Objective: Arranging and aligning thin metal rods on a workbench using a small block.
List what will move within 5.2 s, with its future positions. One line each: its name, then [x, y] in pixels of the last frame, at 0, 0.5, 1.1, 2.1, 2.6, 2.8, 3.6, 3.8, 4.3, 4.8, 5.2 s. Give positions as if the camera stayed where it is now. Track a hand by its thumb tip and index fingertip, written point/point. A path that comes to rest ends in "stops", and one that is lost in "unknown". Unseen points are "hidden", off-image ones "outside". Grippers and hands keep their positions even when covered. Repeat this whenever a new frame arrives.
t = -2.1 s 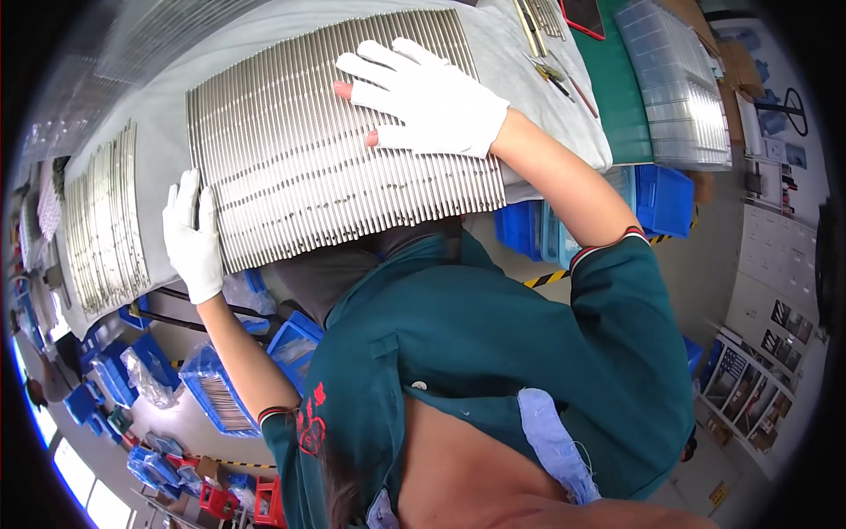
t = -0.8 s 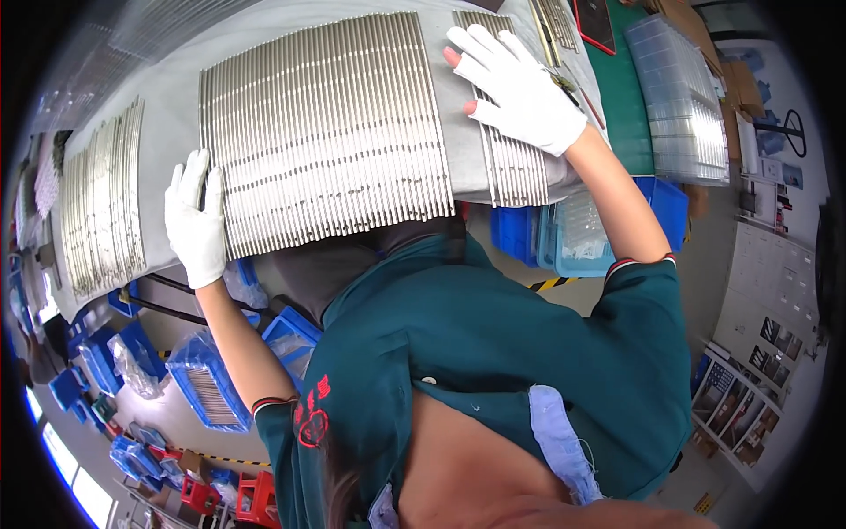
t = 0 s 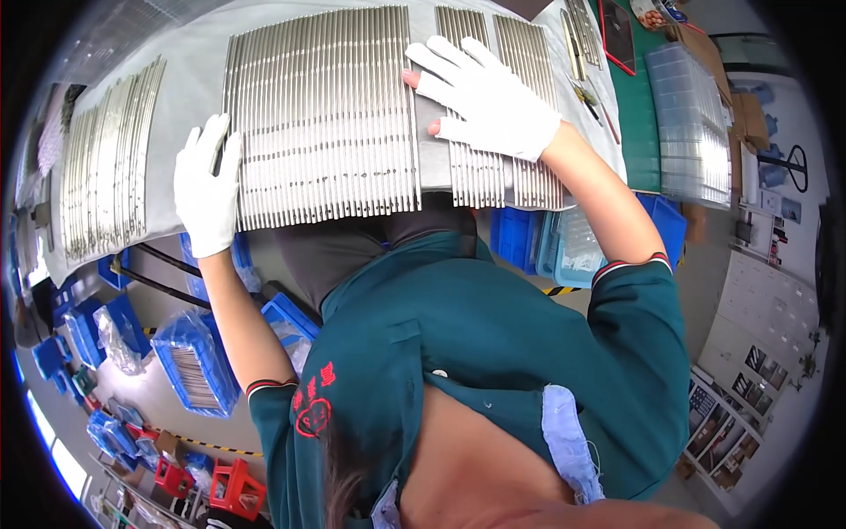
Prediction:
row of thin silver metal rods: [357, 114] [354, 114] [351, 115] [351, 115] [359, 107] [373, 110] [394, 96] stops
left hand: [233, 140]/[222, 120] [242, 139]/[228, 117] [261, 133]/[240, 109] [231, 192]/[224, 169] [237, 198]/[227, 175] [244, 200]/[233, 174] [306, 221]/[285, 176] [327, 227]/[288, 163] [355, 232]/[324, 155] [341, 245]/[300, 179] [347, 250]/[300, 187]
right hand: [425, 128]/[405, 72] [418, 123]/[397, 69] [338, 143]/[303, 93] [337, 133]/[299, 92] [267, 154]/[231, 122] [302, 148]/[268, 112] [443, 182]/[425, 120] [443, 188]/[425, 128] [439, 193]/[421, 127] [443, 188]/[429, 126] [440, 187]/[425, 123]

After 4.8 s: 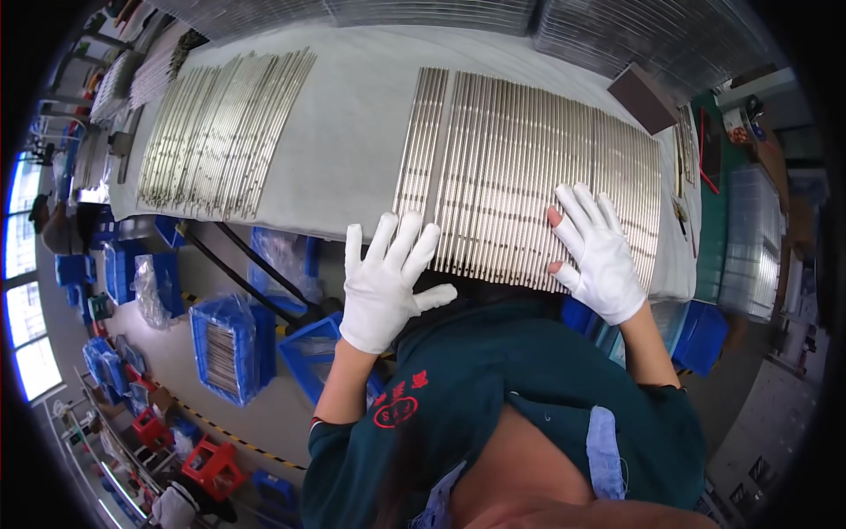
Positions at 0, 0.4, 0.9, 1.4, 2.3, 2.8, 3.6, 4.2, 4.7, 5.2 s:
left hand: [444, 293]/[428, 224] [450, 300]/[425, 231] [432, 295]/[410, 232] [457, 305]/[441, 242] [476, 311]/[483, 247] [457, 302]/[451, 241] [483, 305]/[496, 242] [453, 293]/[458, 231] [478, 304]/[496, 246] [511, 306]/[540, 252]

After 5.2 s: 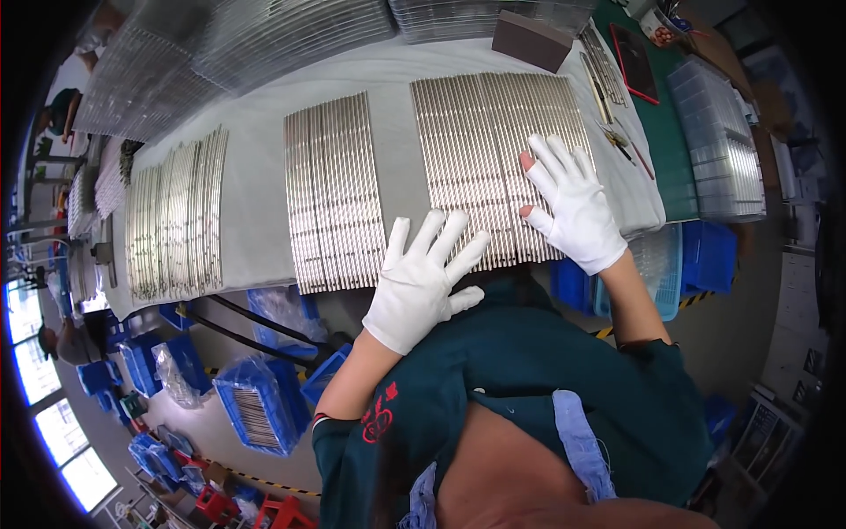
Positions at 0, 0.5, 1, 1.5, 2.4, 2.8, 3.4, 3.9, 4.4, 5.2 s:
row of thin silver metal rods: [456, 177] [435, 178] [451, 174] [452, 176] [435, 179] [435, 179] [446, 175] [436, 177] [442, 176] [426, 177]
left hand: [472, 293]/[478, 233] [431, 300]/[427, 242] [471, 295]/[478, 235] [476, 293]/[485, 234] [457, 297]/[457, 236] [435, 299]/[430, 238] [485, 288]/[504, 233] [449, 295]/[450, 237] [479, 291]/[492, 234] [514, 281]/[538, 227]

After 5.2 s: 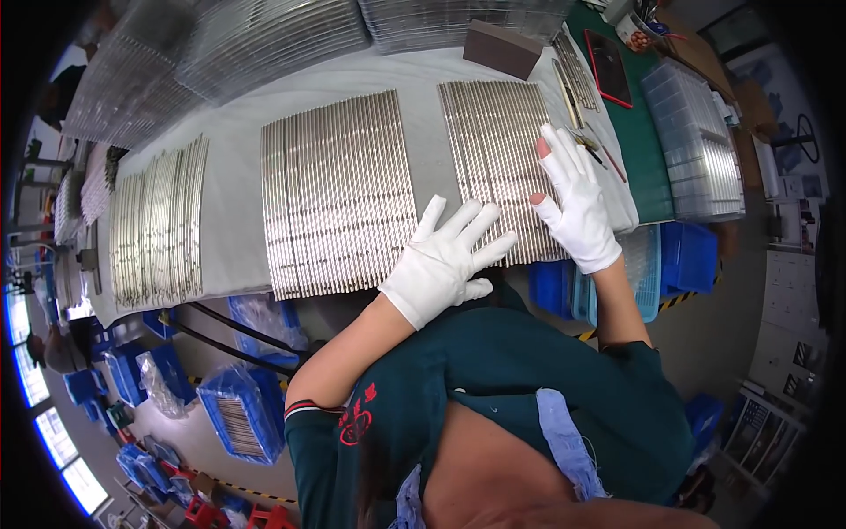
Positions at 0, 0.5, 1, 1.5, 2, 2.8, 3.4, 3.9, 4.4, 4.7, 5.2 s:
row of thin silver metal rods: [397, 185] [387, 188] [381, 188] [384, 186] [360, 187] stops
left hand: [486, 287]/[508, 232] [425, 292]/[416, 228] [456, 283]/[450, 218] [463, 277]/[457, 216] [476, 275]/[465, 213] [480, 262]/[457, 197] [478, 262]/[469, 207] stops
right hand: [526, 197]/[536, 137] [519, 224]/[518, 163] [513, 238]/[511, 180] [503, 250]/[499, 188] [510, 247]/[501, 190] [485, 260]/[470, 194] unknown

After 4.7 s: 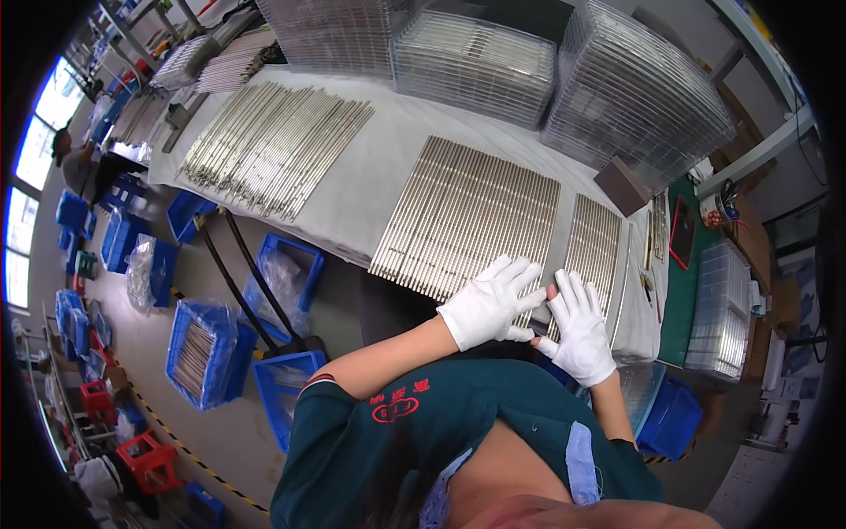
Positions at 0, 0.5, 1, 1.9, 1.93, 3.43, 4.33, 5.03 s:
row of thin silver metal rods: [482, 229] [482, 229] [482, 229] [482, 229] [482, 229] [501, 239] [504, 242] [515, 249]
left hand: [526, 334]/[542, 288] [527, 336]/[541, 289] [527, 336]/[542, 288] [529, 331]/[543, 286] [529, 331]/[543, 286] [516, 333]/[531, 286] [510, 335]/[530, 281] [505, 336]/[527, 278]
right hand: [533, 342]/[553, 285] [538, 343]/[561, 283] [537, 342]/[563, 282] [544, 338]/[567, 277] [544, 338]/[567, 277] [544, 355]/[564, 303] [532, 376]/[541, 326] [578, 346]/[600, 300]

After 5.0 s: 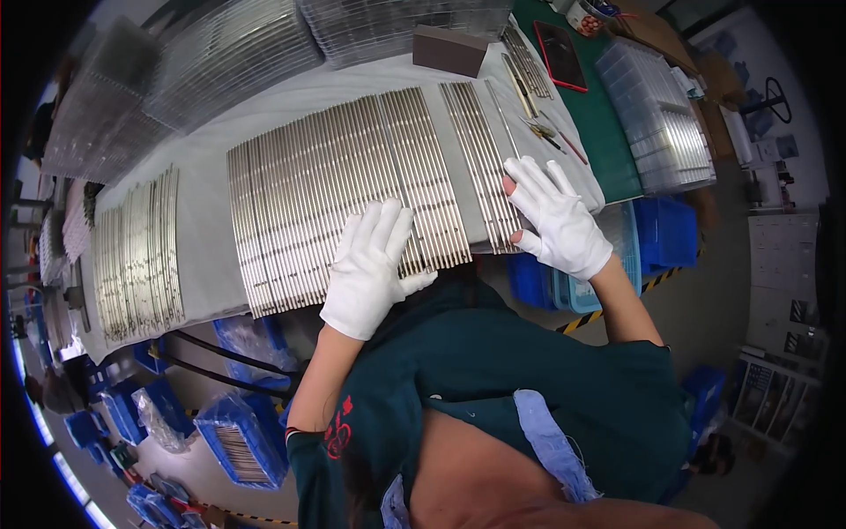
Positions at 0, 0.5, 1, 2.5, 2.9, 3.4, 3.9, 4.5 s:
left hand: [425, 277]/[405, 211] [428, 282]/[406, 211] [432, 281]/[405, 209] [428, 281]/[408, 211] [429, 280]/[407, 210] [395, 288]/[354, 224] stops
right hand: [506, 242]/[502, 180] [457, 288]/[425, 227] [480, 279]/[467, 208] [463, 303]/[432, 261] [503, 290]/[484, 240] [423, 302]/[386, 253] unknown

